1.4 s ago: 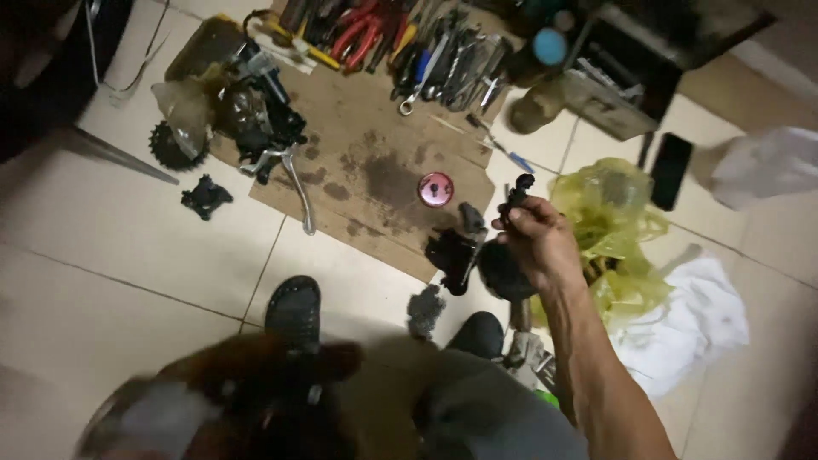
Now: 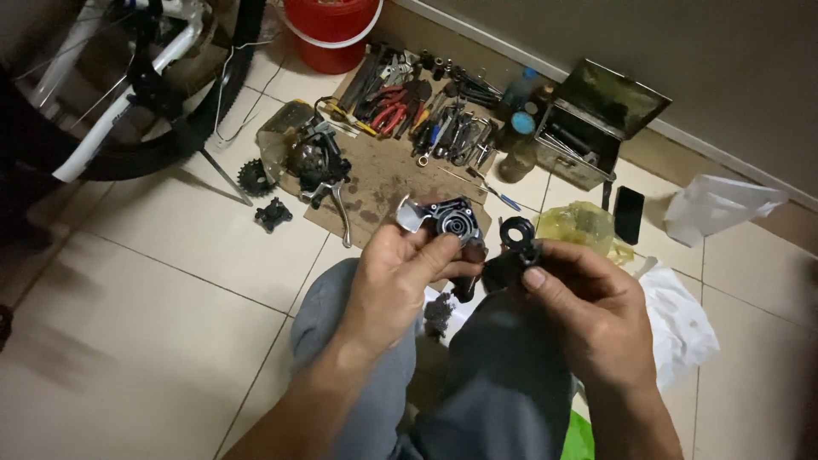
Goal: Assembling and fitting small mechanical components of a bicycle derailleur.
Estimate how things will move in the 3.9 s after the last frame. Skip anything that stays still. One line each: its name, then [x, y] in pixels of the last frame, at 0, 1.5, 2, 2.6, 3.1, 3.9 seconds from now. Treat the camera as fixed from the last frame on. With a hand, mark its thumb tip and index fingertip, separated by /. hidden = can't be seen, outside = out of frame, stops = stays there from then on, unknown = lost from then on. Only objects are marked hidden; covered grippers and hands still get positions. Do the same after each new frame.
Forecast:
black plastic ring with lever: [516, 243] [481, 242] [482, 246] [485, 249] [489, 252] [490, 258]
black shifter mechanism with silver lever: [447, 224] [451, 225] [455, 227] [459, 231] [464, 232] [464, 238]
left hand: [454, 238]/[459, 239] [468, 252]/[457, 208] [471, 257]/[461, 210] [475, 261]/[462, 222] [467, 262]/[470, 221] [463, 260]/[476, 224]
right hand: [530, 279]/[529, 250] [508, 263]/[511, 239] [515, 264]/[513, 246] [511, 277]/[511, 250] [519, 276]/[516, 252] [518, 282]/[515, 258]

